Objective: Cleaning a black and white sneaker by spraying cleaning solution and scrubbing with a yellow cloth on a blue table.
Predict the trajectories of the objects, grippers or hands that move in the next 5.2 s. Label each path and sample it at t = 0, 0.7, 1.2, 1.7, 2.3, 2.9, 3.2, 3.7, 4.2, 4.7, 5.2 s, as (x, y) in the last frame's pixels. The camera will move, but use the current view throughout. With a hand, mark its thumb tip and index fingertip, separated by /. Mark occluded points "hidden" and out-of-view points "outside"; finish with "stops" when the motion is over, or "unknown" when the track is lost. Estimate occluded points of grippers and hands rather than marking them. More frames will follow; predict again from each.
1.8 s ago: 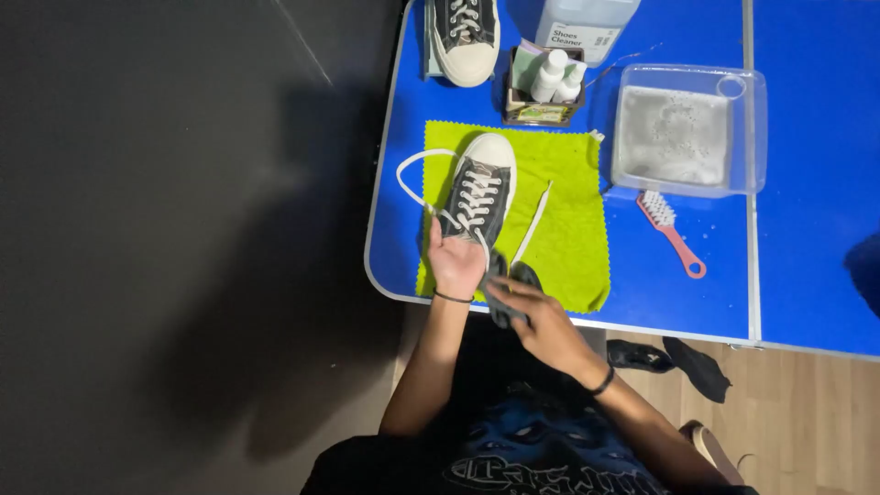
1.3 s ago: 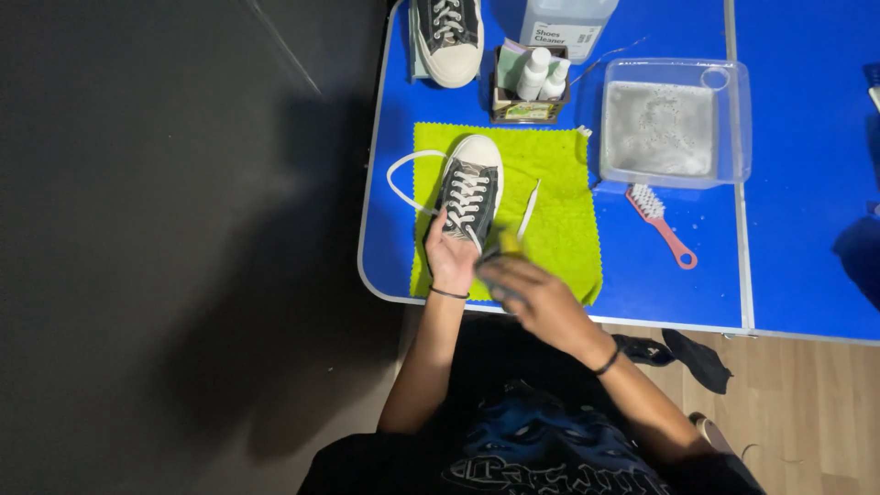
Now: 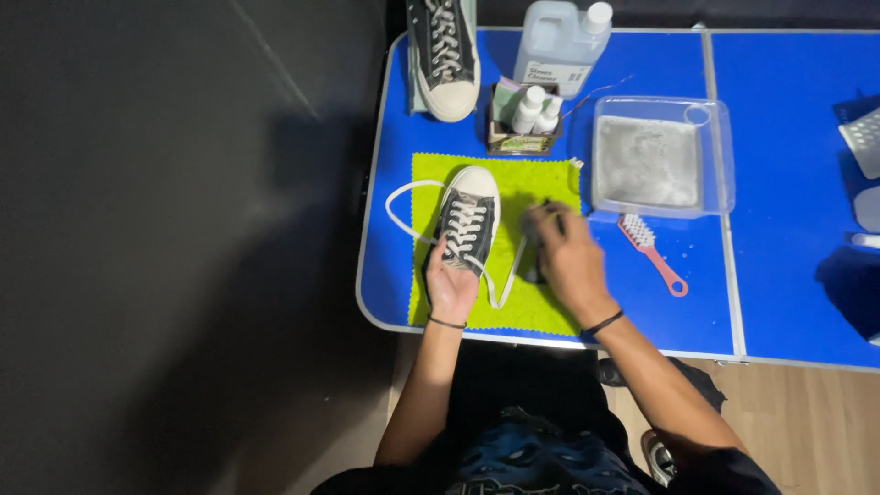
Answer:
grey and yellow cloth: (540, 237) (535, 207) (527, 212) (525, 212) (524, 213) (525, 213) (525, 213) (526, 215) (521, 209) (460, 240) (481, 206)
right hand: (548, 245)/(536, 216) (546, 203)/(554, 174) (522, 199)/(539, 183) (522, 198)/(540, 186) (523, 198)/(543, 187) (522, 199)/(541, 189) (524, 198)/(545, 186) (517, 192)/(559, 174) (518, 201)/(540, 176) (459, 251)/(444, 228) (484, 207)/(469, 191)

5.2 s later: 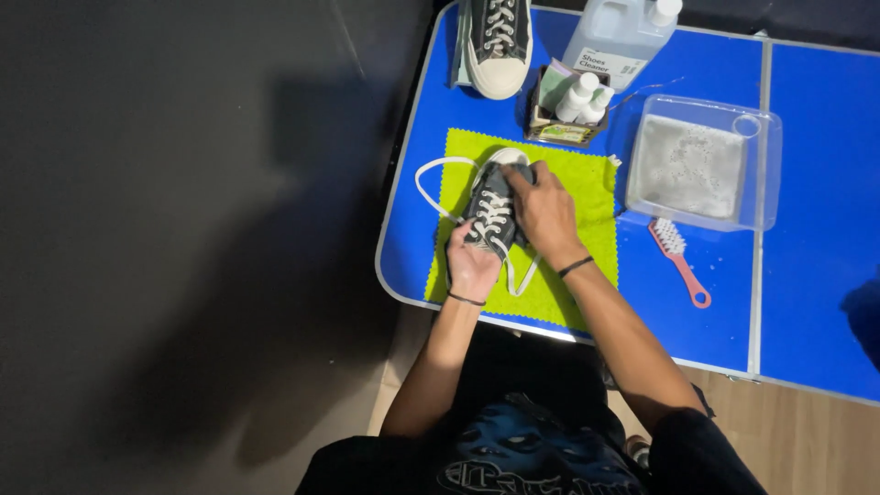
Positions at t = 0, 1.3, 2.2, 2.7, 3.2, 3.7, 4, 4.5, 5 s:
black and white sneaker: (494, 213) (491, 223) (504, 223) (504, 223) (504, 223) (504, 223) (507, 232) (499, 222) (492, 219)
grey and yellow cloth: (514, 190) (564, 244) (566, 252) (520, 216) (496, 231) (511, 232) (522, 185) (727, 73) (656, 264)
left hand: (471, 217)/(482, 208) (439, 256)/(477, 259) (425, 198)/(442, 171) (461, 181)/(468, 127) (497, 187)/(511, 136) (489, 239)/(471, 193) (483, 252)/(461, 209) (484, 261)/(488, 248) (487, 292)/(479, 267)
right hand: (518, 191)/(504, 173) (574, 239)/(574, 207) (565, 243)/(567, 217) (549, 191)/(540, 150) (487, 233)/(469, 202) (482, 214)/(484, 197) (498, 156)/(500, 141) (643, 31)/outside (633, 238)/(628, 228)

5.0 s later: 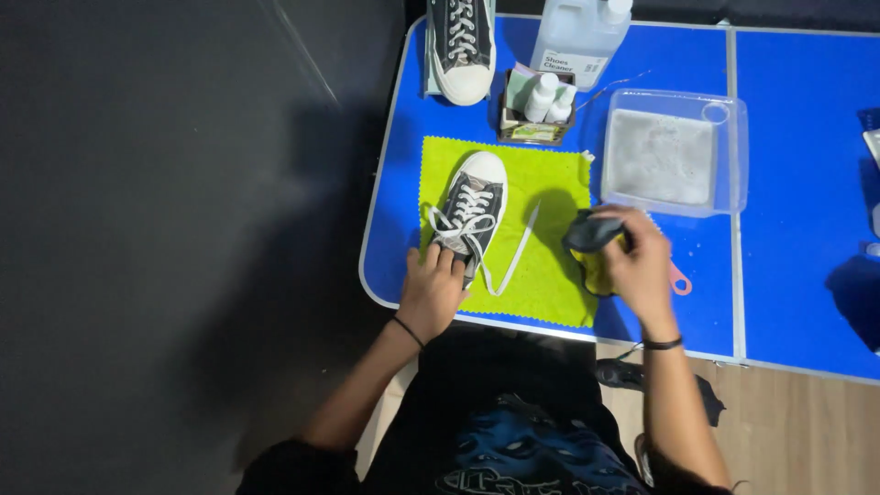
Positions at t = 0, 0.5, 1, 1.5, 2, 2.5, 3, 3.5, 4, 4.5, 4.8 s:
black and white sneaker: (469, 220) (470, 219) (473, 220) (474, 223) (471, 221) (482, 227) (493, 221) (494, 222) (492, 223) (487, 218) (487, 218)
grey and yellow cloth: (594, 245) (565, 240) stops
small white spray bottle with red label: (561, 106) (561, 106) (561, 106) (561, 106) (561, 106) (561, 106) (561, 106) (564, 97) (568, 105) (552, 178) (555, 254)
left hand: (469, 291)/(459, 267) (478, 284)/(470, 280) (464, 291)/(468, 274) (446, 284)/(466, 271) (467, 219)/(471, 219) (474, 214)/(486, 197) (509, 221)/(508, 216) (495, 223)/(504, 221) (496, 234)/(504, 220) (528, 234)/(519, 187) (555, 282)/(555, 253)
right hand: (598, 227)/(592, 218) (509, 283)/(513, 272) (487, 282)/(471, 270) (491, 281)/(473, 254) (475, 249)/(471, 241) (499, 223)/(501, 216) (514, 237)/(514, 218) (577, 98)/(572, 72) (586, 93)/(587, 87) (564, 130)/(561, 128) (567, 201)/(550, 194)

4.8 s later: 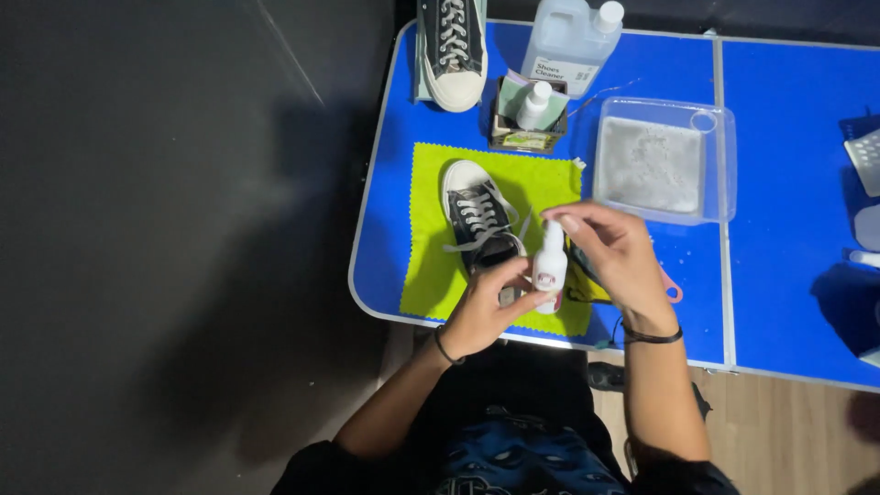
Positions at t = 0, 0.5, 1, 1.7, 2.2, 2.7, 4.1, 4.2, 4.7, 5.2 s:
small white spray bottle with red label: (550, 268) (542, 289) (534, 280) (553, 290) (573, 292) (566, 308) (511, 268) (511, 266) (536, 243) (543, 235)
left hand: (550, 296)/(550, 266) (542, 321)/(544, 290) (521, 301)/(517, 277) (486, 242)/(489, 228) (486, 239)/(488, 246) (479, 236)/(480, 243) (472, 233)/(477, 231) (473, 231)/(479, 230) (484, 205)/(489, 207) (491, 237)/(511, 218)
right hand: (562, 215)/(546, 208) (558, 242)/(542, 234) (547, 291)/(549, 209) (582, 289)/(559, 224) (602, 292)/(583, 231) (590, 306)/(577, 250) (514, 285)/(489, 254) (505, 276)/(492, 245) (524, 250)/(515, 233) (527, 247)/(516, 221)

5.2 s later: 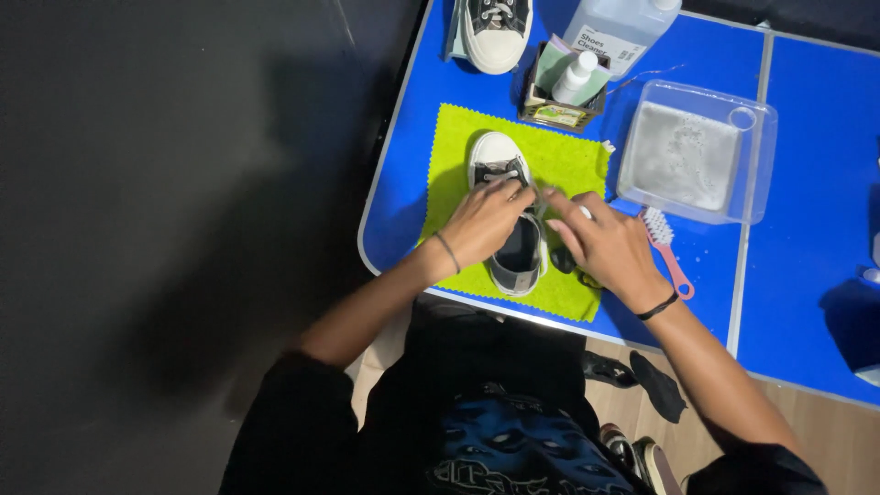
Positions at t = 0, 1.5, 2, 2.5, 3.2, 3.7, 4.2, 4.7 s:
black and white sneaker: (506, 213) (508, 209) (507, 212) (510, 211) (525, 224) (529, 230) (522, 236) (521, 246)
small white spray bottle with red label: (577, 213) (545, 253) (525, 264) (534, 257) (579, 236) (566, 236) (547, 249) (540, 260)
left hand: (512, 211)/(536, 193) (519, 230)/(518, 240) (494, 248)/(503, 229) (511, 255)/(506, 220) (526, 195)/(516, 195) (527, 206)/(514, 214) (518, 213)/(506, 225) (524, 229)/(510, 241)
right hand: (553, 225)/(546, 196) (532, 266)/(534, 234) (531, 280)/(518, 257) (536, 281)/(524, 246) (564, 244)/(553, 207) (560, 244)/(546, 237) (555, 251)/(537, 253) (549, 256)/(532, 266)

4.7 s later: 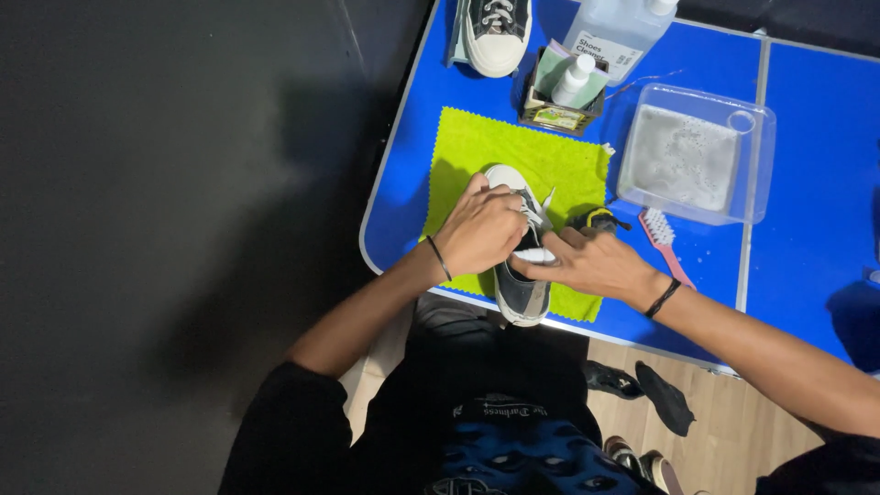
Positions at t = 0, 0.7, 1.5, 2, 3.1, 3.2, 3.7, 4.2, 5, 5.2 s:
black and white sneaker: (518, 243) (516, 242) (513, 242) (510, 240) (502, 216) (502, 216) (503, 209) (506, 211) (501, 212) (517, 194)
grey and yellow cloth: (594, 221) (594, 221) (594, 221) (594, 221) (594, 221) (594, 221) (594, 221) (594, 239) (610, 246) (610, 246)
small white spray bottle with red label: (536, 256) (571, 285) (540, 198) (536, 189) (603, 79) (596, 84) stops
left hand: (521, 226)/(508, 239) (527, 248)/(509, 257) (518, 261)/(517, 252) (513, 256)/(513, 246) (494, 233)/(497, 219) (497, 240)/(499, 225) (536, 276)/(505, 251) (546, 238)/(502, 225) (469, 225)/(483, 244) (477, 232)/(491, 229)
right hand: (546, 253)/(529, 263) (557, 274)/(538, 270) (535, 203)/(524, 181) (531, 200)/(518, 190) (598, 74)/(605, 65) (589, 79)/(597, 70) (605, 144)/(618, 114) (567, 276)/(597, 229) (548, 224)/(540, 181) (471, 242)/(452, 188)

